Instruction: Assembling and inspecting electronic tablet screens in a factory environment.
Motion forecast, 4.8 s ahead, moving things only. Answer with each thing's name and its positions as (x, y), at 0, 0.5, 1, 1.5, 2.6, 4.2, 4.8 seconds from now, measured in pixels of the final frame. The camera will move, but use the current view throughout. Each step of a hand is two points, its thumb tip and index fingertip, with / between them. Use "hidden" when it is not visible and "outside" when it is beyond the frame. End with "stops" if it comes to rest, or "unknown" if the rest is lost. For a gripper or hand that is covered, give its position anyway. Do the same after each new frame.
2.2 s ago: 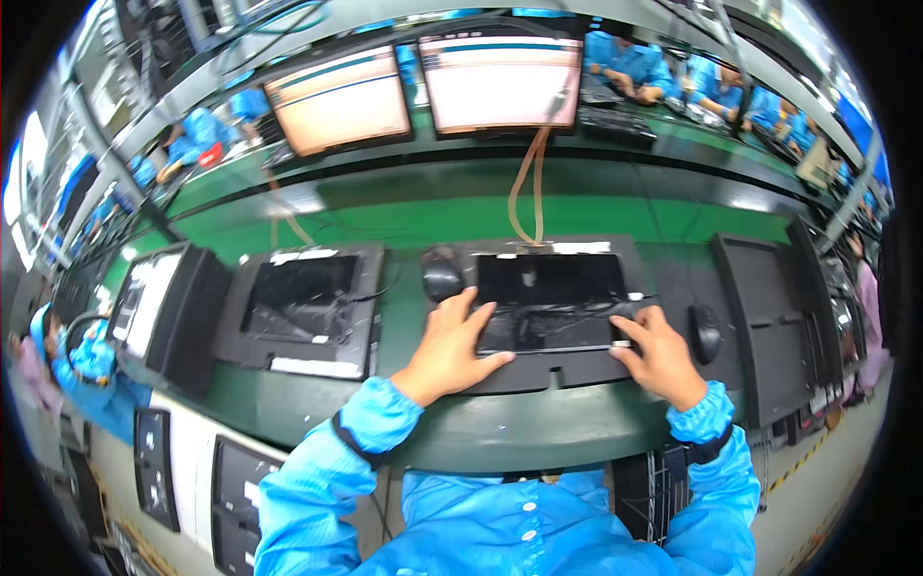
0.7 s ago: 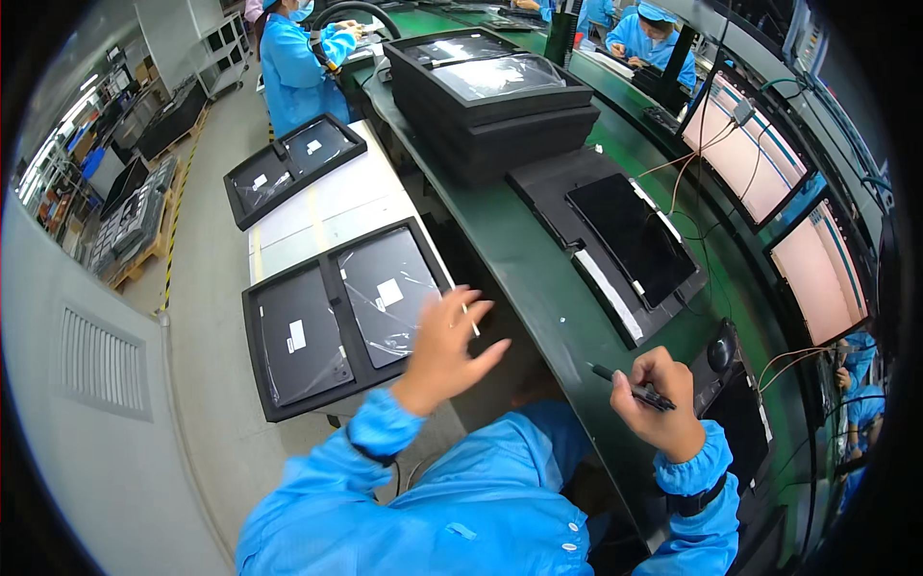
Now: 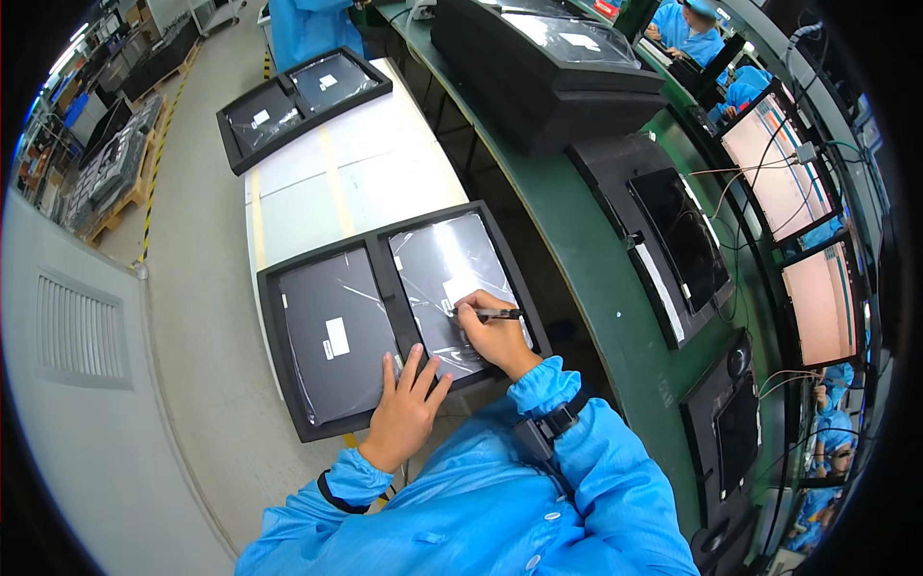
black pen: (487, 312) (492, 324) (366, 359) (410, 343) hidden (661, 362) (661, 362)
black foam tray: (729, 574) (729, 574) (729, 574) (729, 574) (729, 574) (425, 325) (411, 297)
black foam tray: (392, 314) (392, 314) (392, 314) (392, 314) (440, 182) (371, 172) (371, 172)
left hand: (427, 404)/(447, 376) (432, 403)/(447, 367) (452, 398)/(448, 359) (446, 397)/(447, 359) (480, 236)/(488, 205) (409, 400)/(398, 351) (400, 387)/(388, 324)
right hand: (460, 308)/(456, 310) (466, 316)/(464, 318) (349, 366)/(345, 355) (378, 348)/(371, 335) (644, 387)/(674, 364) (524, 359)/(532, 331) (545, 449)/(546, 424)

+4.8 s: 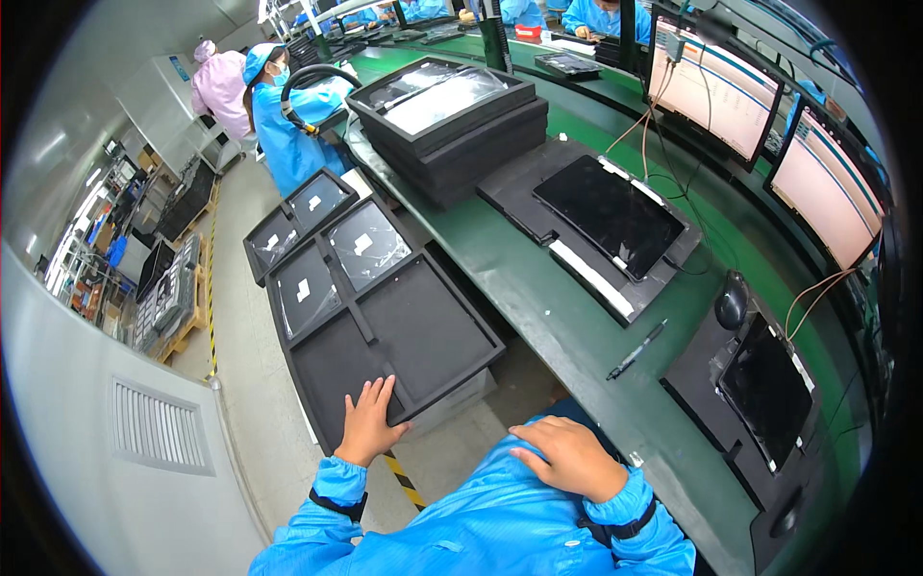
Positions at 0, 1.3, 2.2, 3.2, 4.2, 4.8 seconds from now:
black pen: (636, 350) (636, 350) (636, 350) (667, 389) (618, 448) (620, 441)
black tablet: (609, 216) (609, 216) (624, 210) (526, 323) (577, 392) (416, 310)
left hand: (411, 427)/(390, 377) (629, 344)/(625, 319) (594, 234)/(612, 207) (482, 311)/(495, 301) (546, 380)/(555, 375) (383, 303)/(392, 302)
right hand: (516, 455)/(515, 432) (667, 473)/(677, 474) (679, 245)/(689, 232) (651, 388)/(660, 368) (590, 431)/(593, 418) (616, 427)/(623, 408)

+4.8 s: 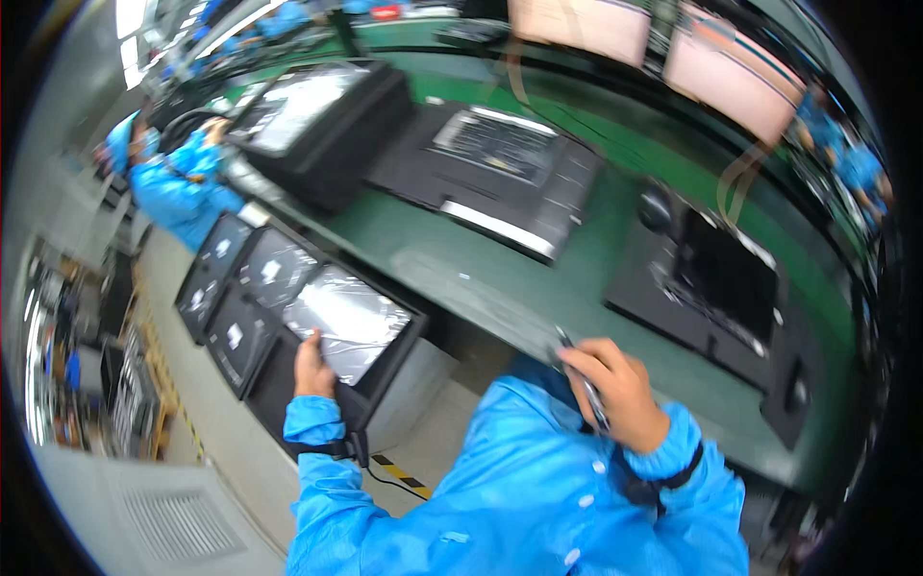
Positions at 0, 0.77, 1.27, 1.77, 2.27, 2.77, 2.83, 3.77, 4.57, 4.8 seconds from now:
black pen: (584, 382) (586, 281) stops
black tablet: (348, 323) hidden hidden hidden hidden hidden hidden (373, 322) stops
black foam tray: hidden (873, 335) (873, 335) (857, 312) (855, 295) (858, 373) (847, 395) (828, 411) stops
black tablet: hidden hidden (866, 314) (859, 296) (851, 280) (856, 339) (849, 353) (831, 372) (801, 319) (581, 279)
left hand: (315, 327)/(323, 323) (550, 303)/(558, 273) (561, 309)/(561, 274) (528, 308)/(516, 266) (527, 308)/(512, 266) (542, 299)/(529, 256) (543, 297)/(533, 257) (580, 331)/(576, 283) (659, 338)/(688, 321) (532, 336)/(538, 296)
right hand: (575, 370)/(574, 350) (682, 394)/(695, 380) (820, 408)/(827, 409) (835, 319)/(850, 314) (840, 311)/(845, 313) (835, 474)/(843, 462) (820, 501)/(829, 486) (831, 400)/(836, 399) (825, 356)/(811, 328) (658, 210)/(674, 186)

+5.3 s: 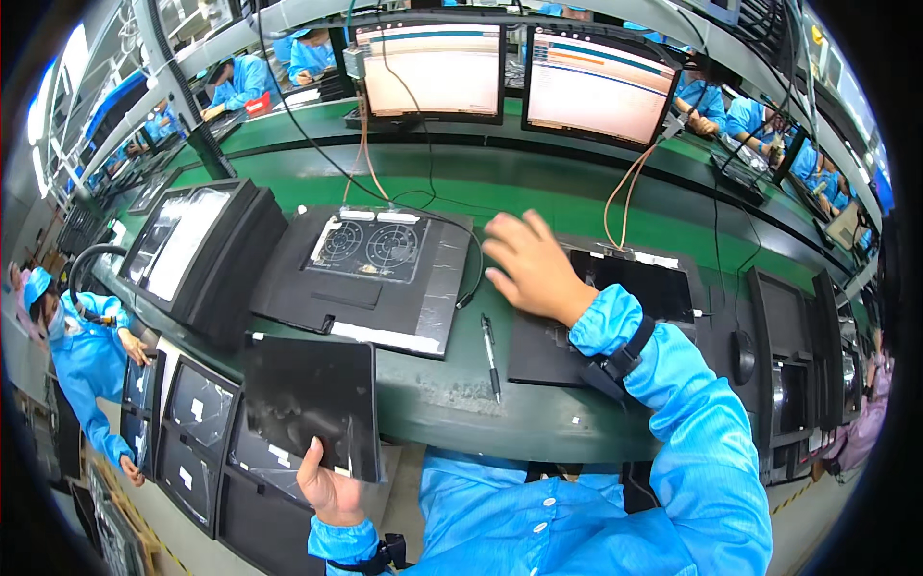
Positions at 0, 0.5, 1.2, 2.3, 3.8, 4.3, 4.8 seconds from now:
black tablet: (642, 292) (642, 292) (642, 292) (642, 292) (642, 292) (471, 351) (272, 508)
black tablet: (312, 406) (349, 378) (404, 459) (384, 273) (378, 255) stops
left hand: (316, 441)/(310, 410) (331, 422)/(330, 392) (366, 502)/(354, 487) (318, 271)/(277, 236) (641, 375)/(635, 312) (436, 426)/(417, 420) (255, 518)/(247, 517)
right hand: (492, 280)/(493, 255) (476, 346)/(466, 327) (512, 398)/(482, 408) (434, 284)/(425, 276) (685, 320)/(688, 310) (724, 337)/(728, 277) (710, 348)/(715, 323)

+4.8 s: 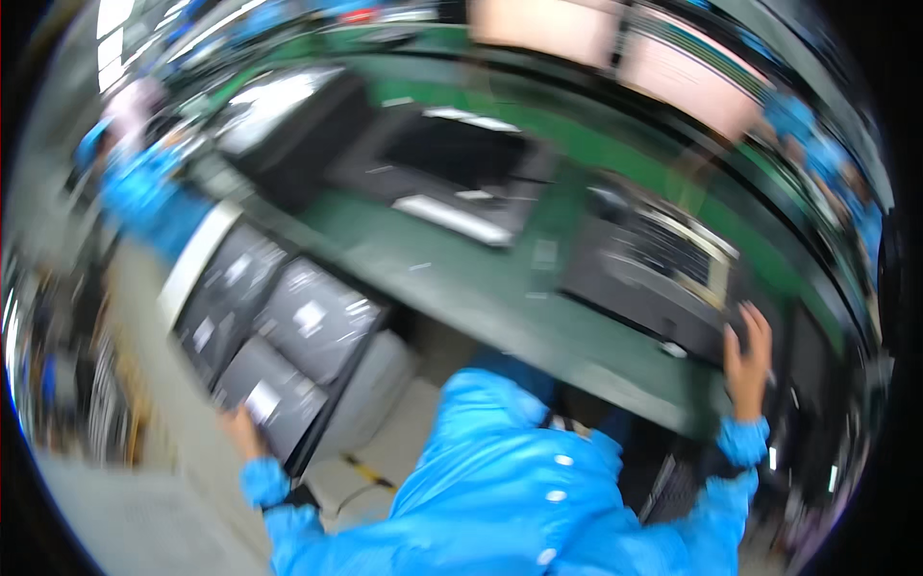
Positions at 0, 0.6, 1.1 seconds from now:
left hand: (250, 404)/(241, 403) (590, 347)/(604, 326) (590, 350)/(606, 336)
right hand: (732, 333)/(742, 309) (741, 356)/(760, 342) (742, 363)/(758, 351)

